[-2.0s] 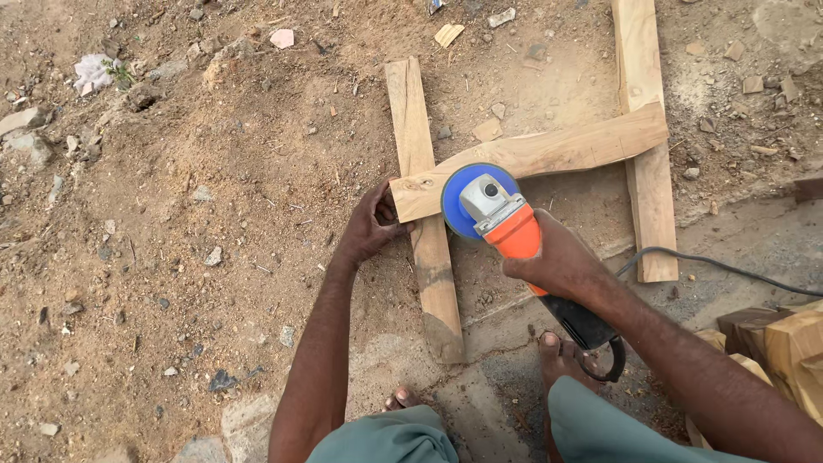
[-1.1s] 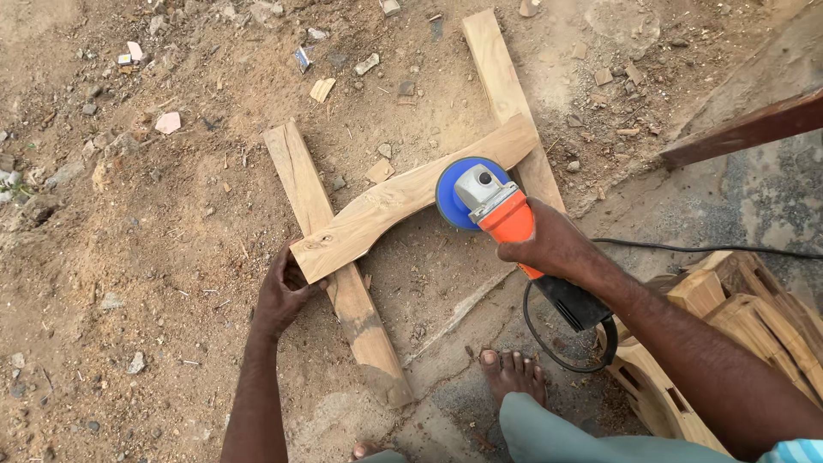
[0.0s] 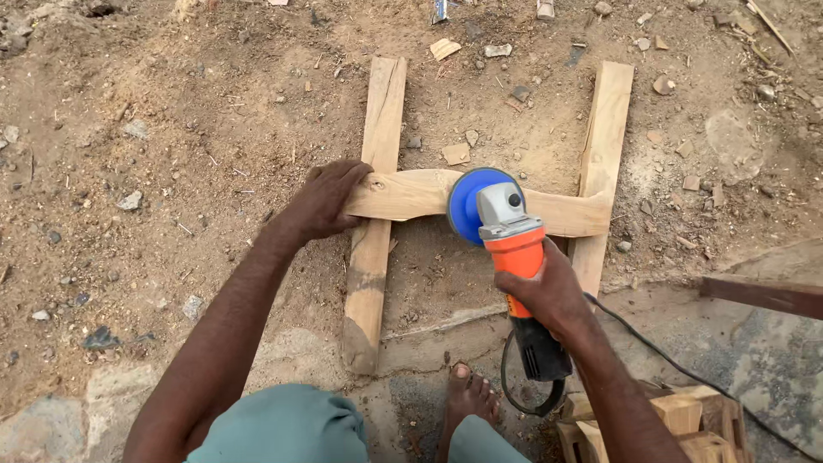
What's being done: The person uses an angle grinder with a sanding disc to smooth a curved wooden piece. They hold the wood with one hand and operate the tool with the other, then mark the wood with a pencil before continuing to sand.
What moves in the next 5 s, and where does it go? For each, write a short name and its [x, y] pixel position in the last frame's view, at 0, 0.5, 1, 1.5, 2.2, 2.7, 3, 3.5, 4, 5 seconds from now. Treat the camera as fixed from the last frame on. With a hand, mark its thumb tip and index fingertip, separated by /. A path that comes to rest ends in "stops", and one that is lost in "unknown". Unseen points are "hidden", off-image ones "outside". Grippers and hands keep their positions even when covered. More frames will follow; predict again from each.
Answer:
orange angle grinder with blue sanding disc: [518, 258] [493, 247] [523, 257] [476, 237] [475, 263] [500, 276] [525, 284] [580, 286] [646, 286] [538, 293]
curved wooden piece: [476, 202] [482, 202] [480, 200] [483, 202] [485, 213] [476, 212] [462, 214] [453, 214] [459, 212] [475, 201]
left hand: [367, 229]/[368, 167] [386, 227]/[379, 167] [383, 228]/[379, 172] [378, 227]/[368, 145] [367, 241]/[362, 181] [360, 243]/[353, 185] [355, 242]/[349, 186] [349, 244]/[345, 185] [354, 243]/[349, 185] [370, 230]/[368, 177]
right hand: [497, 279]/[511, 250] [472, 266]/[488, 234] [503, 275]/[518, 249] [458, 261]/[476, 230] [453, 281]/[482, 249] [480, 295]/[509, 266] [504, 302]/[530, 279] [558, 300]/[578, 279] [621, 291]/[636, 281] [513, 306]/[532, 282]

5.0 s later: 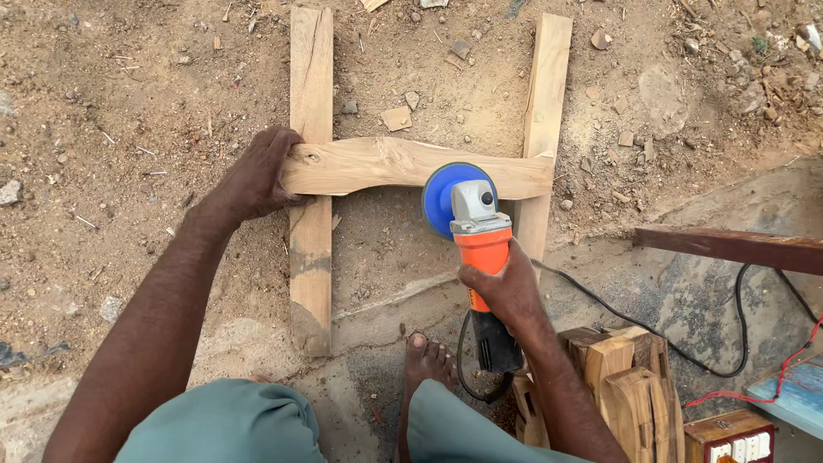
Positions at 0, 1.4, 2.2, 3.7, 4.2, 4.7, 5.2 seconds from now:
orange angle grinder with blue sanding disc: [485, 256] [424, 233] [495, 256] [423, 226] [429, 228] [466, 236] [508, 241]
curved wooden piece: [419, 166] [419, 169] [420, 166] [431, 173] [429, 174] [418, 178] [402, 179]
left hand: [310, 203]/[302, 144] [309, 205]/[300, 141] [311, 206]/[303, 142] [307, 211]/[297, 148] [304, 215]/[297, 153] [302, 218]/[289, 157] [293, 219]/[281, 155]
right hand: [462, 271]/[480, 245] [402, 254]/[425, 219] [473, 273]/[489, 249] [403, 246]/[428, 212] [408, 249]/[437, 219] [443, 256]/[470, 228] [487, 258]/[506, 236]

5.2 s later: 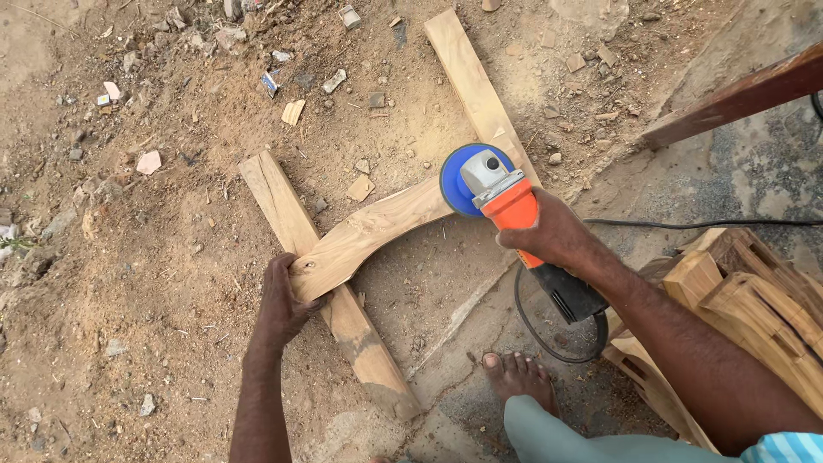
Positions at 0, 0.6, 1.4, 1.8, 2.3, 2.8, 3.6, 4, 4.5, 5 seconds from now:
orange angle grinder with blue sanding disc: [516, 212] [602, 160] [425, 248] [465, 247] [512, 240] [589, 197] [404, 255] [439, 244] [409, 251] [434, 253]
curved wooden piece: [401, 212] [405, 211] [414, 193] [411, 193] [408, 200] [402, 207] [416, 195] stops
left hand: [334, 299]/[296, 257] [333, 299]/[296, 257] [340, 281]/[305, 238] [344, 280]/[306, 236] [337, 290]/[303, 247] [335, 295]/[298, 254] [342, 286]/[305, 246] [343, 289]/[307, 247] [342, 291]/[304, 250] [340, 295]/[302, 253]
right hand: [503, 241]/[513, 207] [582, 182]/[595, 161] [414, 278]/[418, 238] [455, 277]/[461, 239] [501, 265]/[509, 229] [569, 217]/[577, 190] [398, 286]/[409, 242] [429, 275]/[439, 233] [403, 283]/[414, 241] [426, 283]/[439, 241]

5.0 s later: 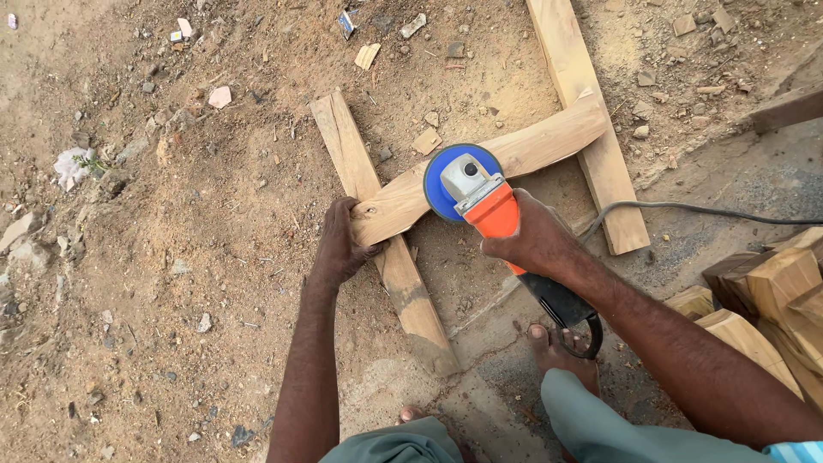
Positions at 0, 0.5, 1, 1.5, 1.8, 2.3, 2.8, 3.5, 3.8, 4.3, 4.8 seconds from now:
orange angle grinder with blue sanding disc: [496, 217] [537, 209] [595, 184] [673, 156] [621, 187] [489, 234] [570, 212] [710, 161] [561, 205] [428, 238] [467, 224]
curved wooden piece: [481, 162] [470, 170] [459, 175] [463, 173] [462, 172] [475, 159] [475, 158] [470, 159] [475, 153] stops
left hand: [390, 250]/[359, 204] [386, 252]/[353, 205] [382, 254]/[348, 207] [383, 253]/[350, 207] [385, 252]/[352, 207] [390, 245]/[358, 199] [392, 240]/[361, 195] [382, 252]/[335, 197] [393, 242]/[348, 188] [393, 237]/[351, 183] [389, 245]/[352, 193]
right hand: [485, 246]/[502, 207] [523, 239]/[540, 199] [577, 211]/[593, 176] [650, 177]/[662, 154] [597, 214]/[614, 177] [478, 264]/[493, 220] [552, 239]/[568, 204] [678, 176]/[689, 153] [541, 230]/[547, 196] [421, 268]/[427, 225] [460, 255]/[471, 211]

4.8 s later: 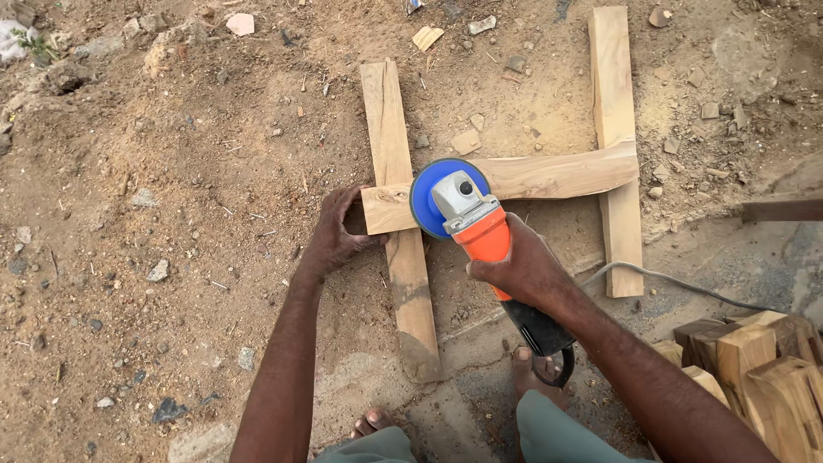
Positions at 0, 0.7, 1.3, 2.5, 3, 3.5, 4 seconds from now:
orange angle grinder with blue sanding disc: [486, 240] [552, 238] [470, 245] [572, 248] [616, 244] [665, 221] [762, 256]
curved wooden piece: [502, 177] [495, 177] [495, 183] [485, 183] [473, 187] [463, 188] [511, 178]
left hand: [388, 242]/[364, 179] [383, 248]/[359, 186] [383, 249]/[353, 188] [376, 250]/[350, 192] [369, 253]/[340, 196] [364, 253]/[335, 198] [536, 321]/[558, 277]
right hand: [475, 270]/[489, 229] [529, 262]/[546, 228] [449, 276]/[468, 231] [540, 270]/[557, 240] [583, 263]/[596, 238] [632, 237]/[643, 221] [736, 265]/[732, 241]

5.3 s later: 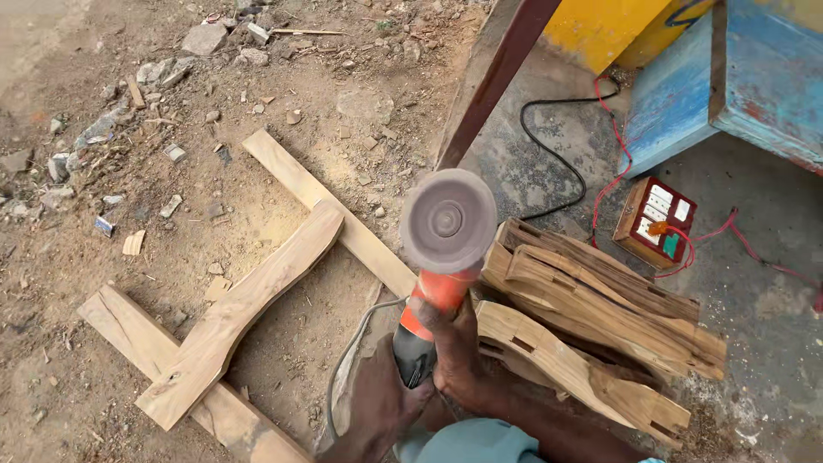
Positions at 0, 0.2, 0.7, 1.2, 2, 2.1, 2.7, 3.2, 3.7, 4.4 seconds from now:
orange angle grinder with blue sanding disc: [440, 292] [489, 268] [528, 144] [504, 161] [475, 185] stops
curved wooden piece: [247, 300] [247, 300] [247, 300] [247, 300] [247, 300] [247, 300] [247, 300] [259, 265] [279, 300] [281, 298]
green pencil: hidden hidden hidden hidden [205, 415] [207, 421] [278, 235] [255, 263] [257, 286] [248, 285]
left hand: [432, 385]/[394, 344] [464, 364]/[437, 318] outside outside [137, 446]/[171, 430] outside/[134, 455] outside [203, 384]/[167, 341] [186, 391]/[170, 329] [190, 388]/[168, 325]
right hand: [420, 308]/[437, 280] [467, 283]/[473, 273] [514, 126]/[511, 135] [492, 144]/[490, 151] [297, 380]/[247, 360] [282, 383]/[259, 381] [278, 219]/[283, 234] [250, 268]/[235, 277] [241, 315]/[232, 312] [232, 312]/[227, 309]

